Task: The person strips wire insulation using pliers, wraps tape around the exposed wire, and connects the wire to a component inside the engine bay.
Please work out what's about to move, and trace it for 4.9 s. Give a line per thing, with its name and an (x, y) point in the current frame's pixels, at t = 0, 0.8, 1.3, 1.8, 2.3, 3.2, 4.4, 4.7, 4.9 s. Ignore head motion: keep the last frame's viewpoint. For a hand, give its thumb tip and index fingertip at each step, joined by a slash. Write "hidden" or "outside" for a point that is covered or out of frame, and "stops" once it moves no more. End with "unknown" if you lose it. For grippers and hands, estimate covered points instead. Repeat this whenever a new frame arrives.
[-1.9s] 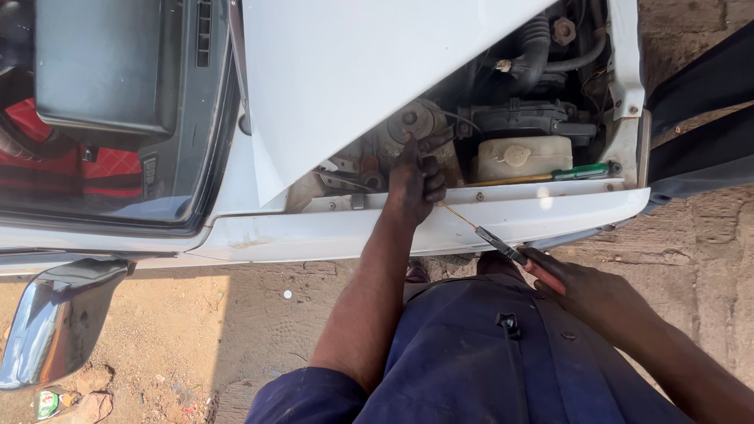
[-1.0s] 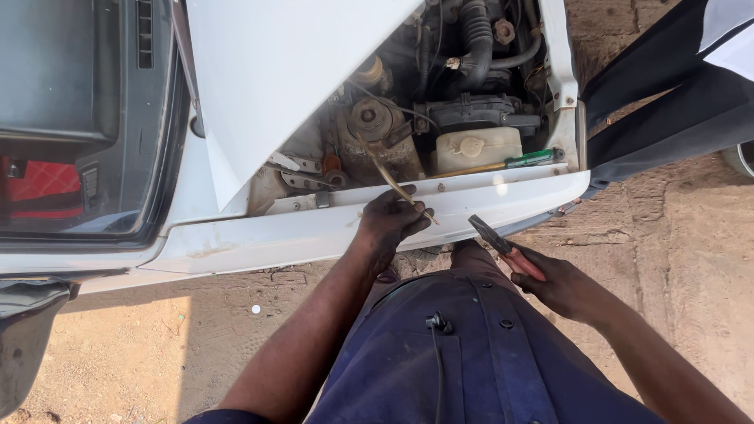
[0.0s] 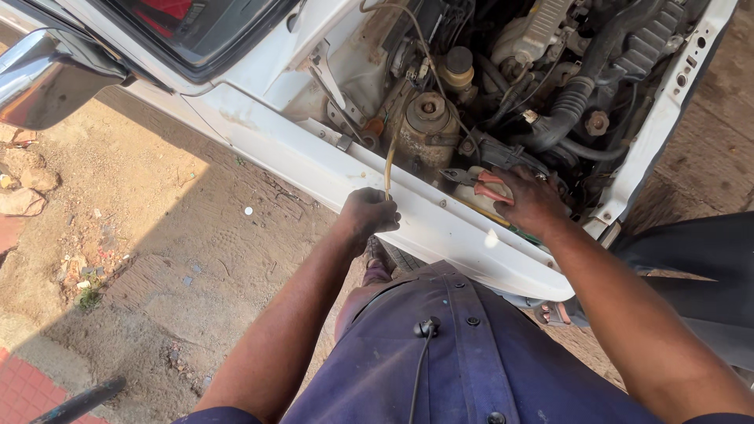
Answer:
yellow-sleeved wire: (389, 167) (402, 161) (398, 162) (381, 169) (387, 177) (398, 158) (425, 144) (432, 153) (429, 153)
bulb socket with green and black leads: hidden hidden hidden hidden hidden (368, 123) (400, 211) stops
left hand: (393, 207)/(393, 207) (402, 203)/(393, 195) (378, 203)/(386, 194) (371, 221)/(377, 210) (390, 234)/(392, 222) (400, 212)/(411, 204) (429, 150)/(438, 134) (434, 156)/(442, 143) (435, 154)/(442, 142)
right hand: (497, 208)/(495, 169) (410, 197)/(407, 196) (413, 197)/(415, 194) (424, 160)/(427, 155) (398, 119)/(404, 108) (449, 58)/(442, 50) (446, 167)/(448, 165) (442, 164)/(444, 161) (441, 165)/(442, 162)

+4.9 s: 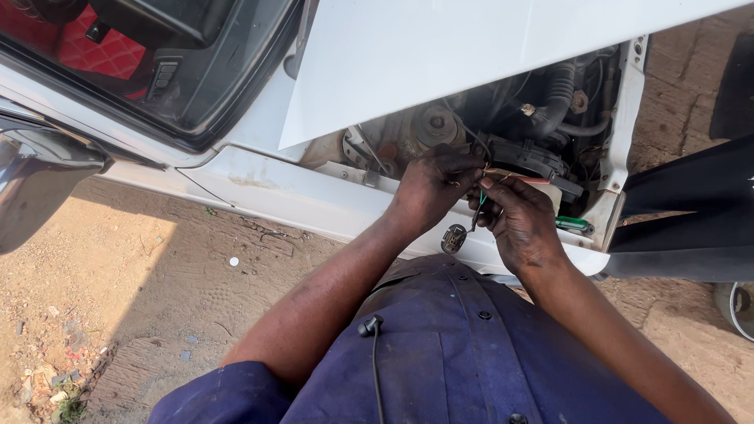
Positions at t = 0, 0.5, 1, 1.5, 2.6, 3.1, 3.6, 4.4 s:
red-handled pliers: (530, 179) (530, 179) (530, 179) (530, 179) (530, 179) (530, 179) (494, 188) (530, 187)
yellow-sleeved wire: (469, 174) (465, 174) (462, 174) (464, 181) (460, 191) (417, 158) (401, 155) (394, 154)
bulb socket with green and black leads: (454, 239) (440, 246) (438, 233) (425, 242) (412, 242) (405, 240) stops
left hand: (477, 175)/(479, 161) (480, 177)/(477, 164) (465, 177)/(471, 166) (470, 190)/(465, 187) (461, 197)/(468, 189) (457, 200)/(461, 187) (443, 196)/(448, 190) (447, 194)/(455, 185)
right hand: (485, 183)/(483, 180) (484, 182)/(478, 180) (496, 180)/(498, 155) (517, 193)/(471, 176) (489, 213)/(474, 188) (471, 208)/(481, 201) (522, 200)/(517, 178) (575, 208)/(570, 190)

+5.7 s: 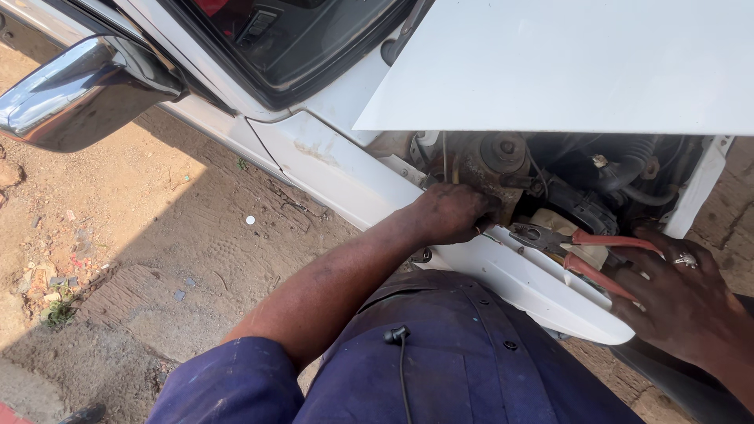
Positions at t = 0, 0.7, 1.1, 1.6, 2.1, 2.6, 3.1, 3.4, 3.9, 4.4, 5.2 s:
red-handled pliers: (575, 250) (568, 251) (555, 273) (565, 254) (563, 253) (561, 271) (571, 259) (574, 255) (572, 266) (579, 255) (578, 257)
right hand: (619, 301)/(612, 274) (632, 301)/(624, 293) (604, 306)/(600, 301) (610, 308)/(622, 289) (627, 313)/(611, 295) (606, 311)/(612, 314) (621, 314)/(630, 299) (611, 307)/(624, 291) (610, 298)/(619, 309) (622, 314)/(626, 298) (614, 307)/(631, 294)

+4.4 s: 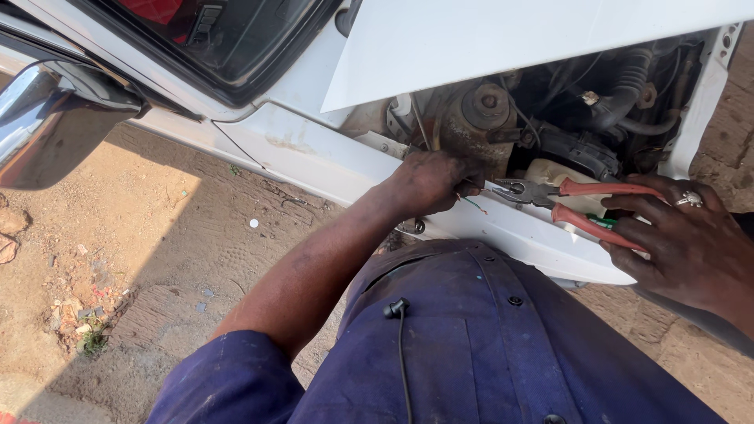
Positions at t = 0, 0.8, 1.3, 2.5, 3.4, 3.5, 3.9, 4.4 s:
red-handled pliers: (563, 200) (562, 203) (562, 216) (510, 180) stops
yellow-sleeved wire: (436, 137) (442, 137) (436, 125) (442, 164) (439, 179) (436, 180) (437, 183) (439, 176)
bulb socket with green and black leads: (412, 226) (418, 224) (427, 226) (443, 257) (483, 256) stops
roll of white tape: hidden hidden hidden hidden (505, 231) (498, 234) (486, 239) (485, 229)
left hand: (467, 187)/(476, 180) (469, 188)/(476, 181) (466, 187)/(467, 176) (453, 202)/(436, 214) (446, 215)/(433, 203) (448, 220)/(420, 205) (458, 230)/(447, 218) (459, 213)/(457, 216)
right hand: (621, 254)/(624, 238) (613, 249)/(629, 233) (595, 252)/(595, 248) (437, 148)/(444, 139) (477, 212)/(469, 211) (470, 216)/(463, 216) (466, 221)/(458, 224) (465, 238)/(460, 230)

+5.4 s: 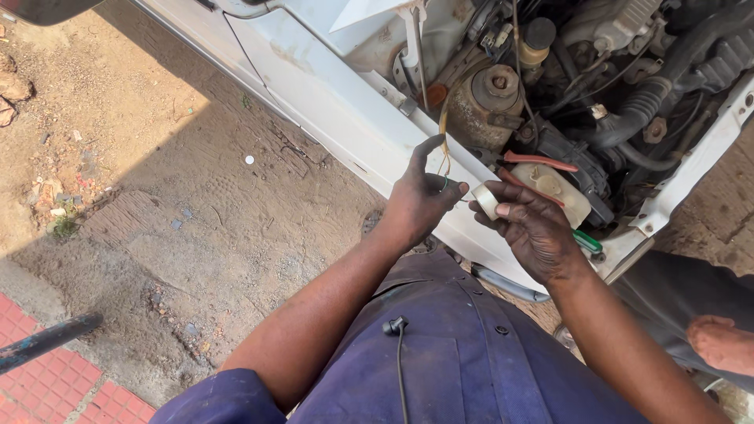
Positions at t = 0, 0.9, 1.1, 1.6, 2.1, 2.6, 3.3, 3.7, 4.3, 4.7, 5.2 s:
yellow-sleeved wire: (444, 132) (443, 130) (443, 128) (440, 126) (436, 131) (437, 124) (435, 122) (435, 123) (445, 116) (444, 119) (440, 124)
bulb socket with green and black leads: hidden hidden hidden hidden hidden hidden (382, 223) (379, 222) (394, 230) (405, 235) (382, 238)
roll of white tape: (485, 201) (464, 194) (463, 194) (459, 190) (465, 187) (443, 175) (428, 176) (431, 174) (417, 149) stops
left hand: (463, 189)/(438, 146) (450, 190)/(452, 181) (447, 196)/(448, 186) (448, 195)/(440, 176) (422, 172)/(417, 179) (421, 153)/(418, 163) (415, 156)/(406, 163) (413, 162)/(406, 164) (421, 173)/(418, 186) (422, 168)/(425, 179) (415, 154)/(411, 176)
right hand: (502, 209)/(486, 190) (472, 203)/(472, 192) (471, 203)/(471, 193) (465, 202)/(466, 193) (489, 177)/(468, 175) (466, 165)/(435, 159) (440, 165)/(429, 172) (440, 163)/(431, 170) (441, 149)/(430, 159) (427, 149)/(412, 151) (436, 155)/(409, 164)

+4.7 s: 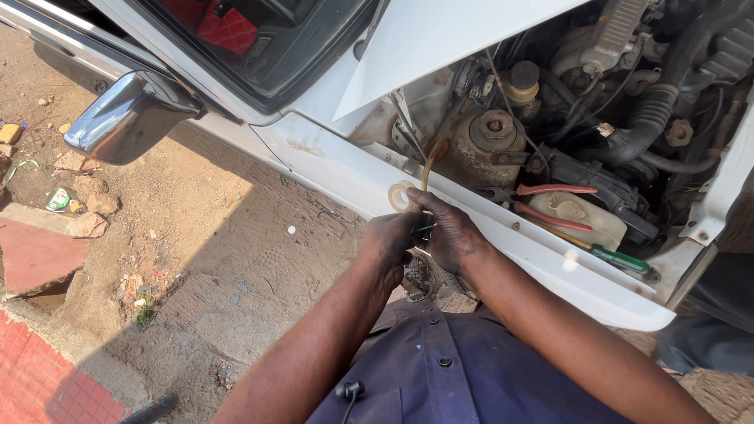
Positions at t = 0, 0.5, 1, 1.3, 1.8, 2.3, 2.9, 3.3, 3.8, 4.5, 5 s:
yellow-sleeved wire: (429, 166) (428, 170) (421, 167) (430, 168) (429, 173) (426, 171) (433, 175) (455, 177) (461, 176) stops
bulb socket with green and black leads: (415, 278) (395, 284) (388, 284) (384, 284) (372, 273) (378, 273) (385, 272) (432, 278) hidden hidden hidden
roll of white tape: (403, 197) (407, 196) (419, 202) (405, 196) (420, 220) (398, 193) (443, 236) (469, 223) (488, 232) (475, 228) (474, 219)
left hand: (418, 214)/(425, 223) (409, 203)/(411, 223) (397, 211)/(390, 215) (416, 210)/(406, 226) (409, 209)/(399, 216) (406, 214)/(400, 216) (420, 218)/(412, 222) (457, 216)/(464, 207) (477, 202)/(483, 207) (486, 203)/(492, 207) (481, 196)/(486, 197)
right hand: (416, 196)/(409, 200) (433, 199)/(410, 211) (437, 188)/(420, 199) (416, 189)/(416, 204) (431, 207)/(421, 219) (413, 200)/(413, 206) (439, 223)/(437, 228) (462, 237)/(478, 233) (478, 253)/(494, 235) (464, 246)/(508, 215) (458, 229)/(506, 209)

